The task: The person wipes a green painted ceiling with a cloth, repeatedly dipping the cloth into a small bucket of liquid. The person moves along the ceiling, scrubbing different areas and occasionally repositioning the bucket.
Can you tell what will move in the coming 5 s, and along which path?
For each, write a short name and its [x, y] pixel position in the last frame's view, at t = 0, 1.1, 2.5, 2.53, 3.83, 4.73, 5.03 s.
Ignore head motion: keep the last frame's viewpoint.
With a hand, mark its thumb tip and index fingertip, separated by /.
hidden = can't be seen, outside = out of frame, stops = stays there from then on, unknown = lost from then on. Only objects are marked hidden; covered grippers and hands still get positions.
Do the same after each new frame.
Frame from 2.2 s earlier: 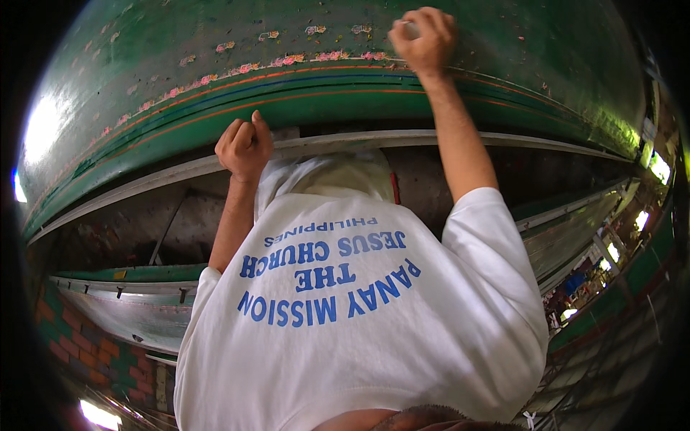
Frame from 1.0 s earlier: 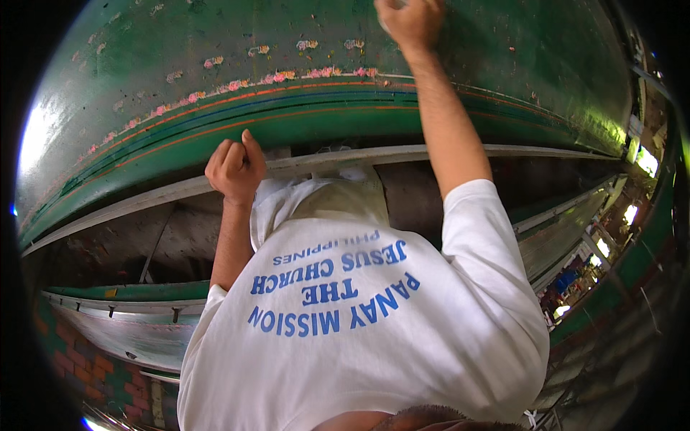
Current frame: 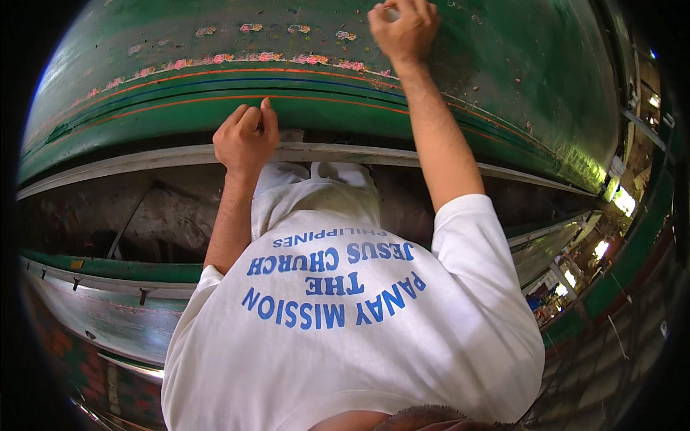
round white lid: [391, 15] [361, 33] [452, 4] outside outside [513, 19] [513, 52]
right hand: [378, 10]/[385, 12] [359, 25]/[367, 27] outside outside outside [530, 16]/[526, 6] [501, 45]/[521, 44]

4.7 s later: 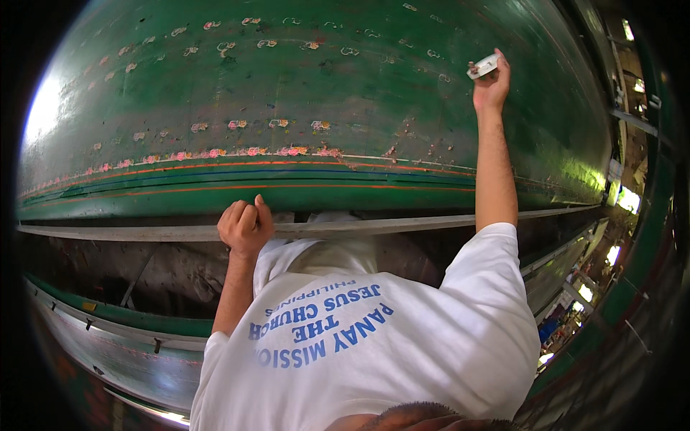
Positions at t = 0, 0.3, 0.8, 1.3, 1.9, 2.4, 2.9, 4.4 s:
round white lid: [483, 67] [488, 98] [429, 83] [399, 30] [415, 61] [393, 60] [366, 53] [347, 35]
left hand: [256, 196]/[252, 223] [256, 195]/[251, 223] [256, 196]/[252, 224] [253, 198]/[249, 224] [247, 203]/[246, 231] [234, 201]/[240, 228] stops
right hand: [499, 59]/[495, 48] [476, 94]/[495, 88] [419, 89]/[428, 67] [394, 25]/[399, 23] [409, 50]/[413, 50] [387, 50]/[392, 51] [356, 42]/[361, 41] [334, 26]/[340, 25]

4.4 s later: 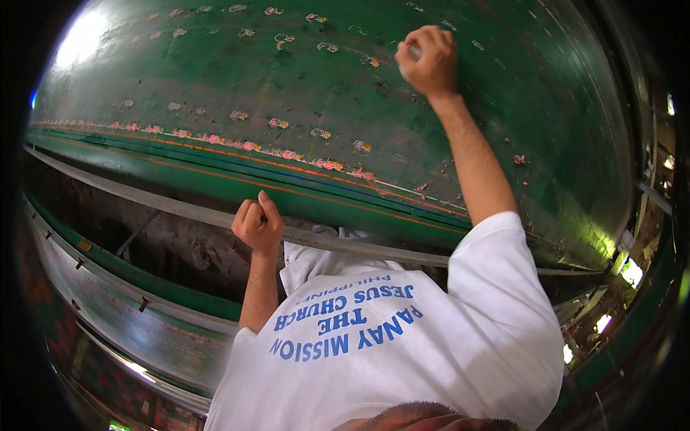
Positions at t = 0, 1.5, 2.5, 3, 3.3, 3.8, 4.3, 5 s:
round white lid: [412, 57] [505, 58] [461, 9] outside [406, 8] outside outside outside
left hand: [260, 191]/[262, 219] [252, 197]/[256, 224] [259, 195]/[260, 223] [263, 194]/[264, 220] [265, 198]/[265, 224] [267, 197]/[267, 224] [268, 195]/[266, 221] [298, 209]/[278, 229]
right hand: [401, 44]/[408, 45] [508, 41]/[512, 43] outside outside outside outside outside outside

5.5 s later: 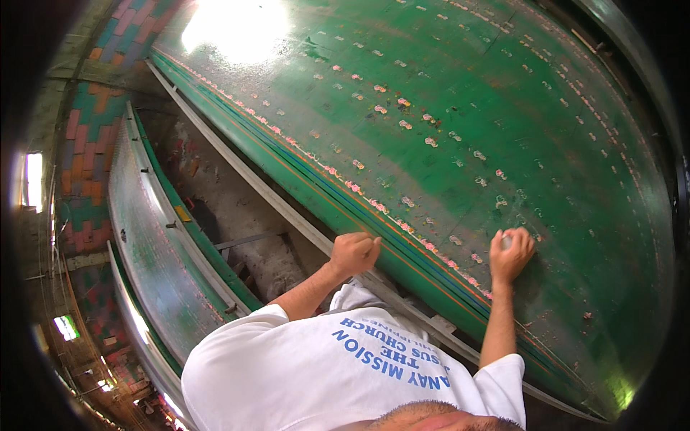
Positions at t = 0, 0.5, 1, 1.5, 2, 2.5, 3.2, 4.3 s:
round white lid: [506, 242] [490, 245] [478, 262] [494, 288] [496, 302] [496, 302] hidden hidden
left hand: [379, 242]/[365, 252] [384, 247]/[366, 258] [382, 235]/[365, 246] [391, 244]/[371, 252] [462, 319]/[443, 323] [512, 390]/[505, 387] outside/[537, 430] [577, 426]/[577, 425]
right hand: [501, 233]/[509, 235] [490, 233]/[495, 235] [477, 247]/[482, 250] [506, 266]/[506, 274] [516, 350]/[517, 353] [495, 423]/[493, 424] outside outside

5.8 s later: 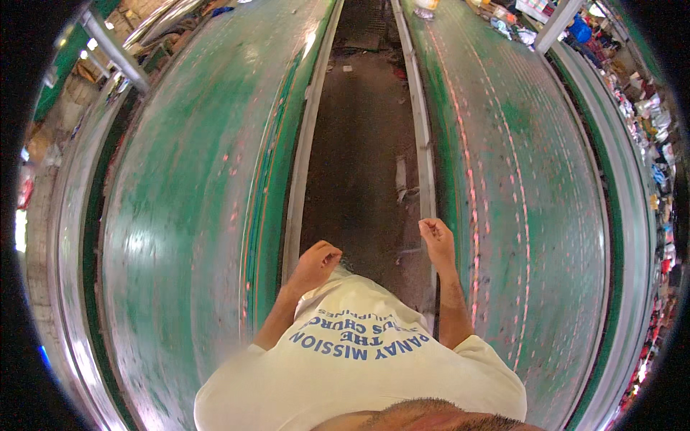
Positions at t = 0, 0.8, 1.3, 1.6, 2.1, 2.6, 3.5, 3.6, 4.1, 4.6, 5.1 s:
small white bucket with yellow label: [426, 5] [426, 5] [426, 5] [426, 5] [426, 5] [434, 8] [476, 139] [475, 176] [443, 357] outside outside
crumpled grey-pink cloth: [424, 15] [424, 15] [424, 15] [424, 15] [424, 22] [435, 51] [421, 139] [412, 190] [366, 378] outside outside
left hand: [339, 257]/[339, 254] [374, 59]/[374, 55] [385, 22]/[384, 16] [391, 2]/outside [416, 1]/outside [426, 5]/[427, 4] [467, 117]/[470, 117] [469, 147]/[472, 147] [452, 319]/[456, 322] outside outside
right hand: [421, 224]/[420, 225] [434, 61]/[436, 62] [427, 48]/[430, 46] [430, 26]/[434, 26] [416, 27]/[423, 25] [430, 58]/[437, 59] [419, 152]/[419, 158] [409, 202]/[407, 206] [356, 386]/[351, 387] outside outside

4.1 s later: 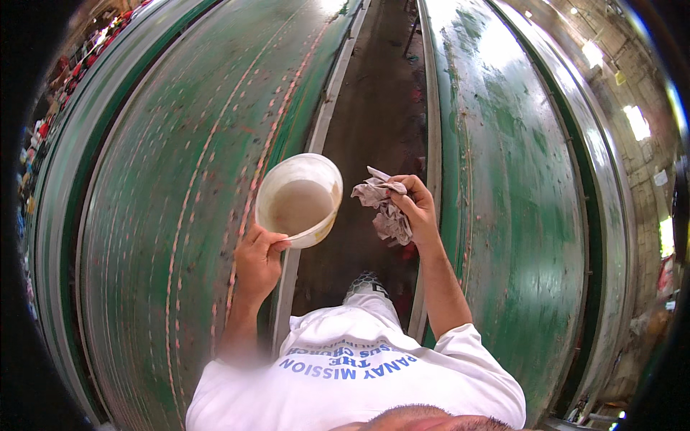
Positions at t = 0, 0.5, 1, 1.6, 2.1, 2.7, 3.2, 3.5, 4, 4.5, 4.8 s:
small white bucket with yellow label: [300, 200] [381, 80] [382, 29] [400, 3] outside outside outside outside outside stops
crumpled grey-pink cloth: [385, 204] [416, 67] [395, 32] [391, 17] [396, 6] outside outside outside [454, 1] [452, 10] [454, 13]
left hand: [284, 240]/[282, 237] [363, 103]/[365, 100] [382, 45]/[383, 41] [392, 8]/[393, 7] outside outside outside outside outside stops
right hand: [393, 194]/[397, 194] [419, 68]/[424, 68] [391, 36]/[388, 34] [393, 23]/[386, 20] [403, 12]/[393, 10] outside outside outside [454, 1]/[459, 3] [452, 11]/[458, 13] [456, 13]/[458, 16]

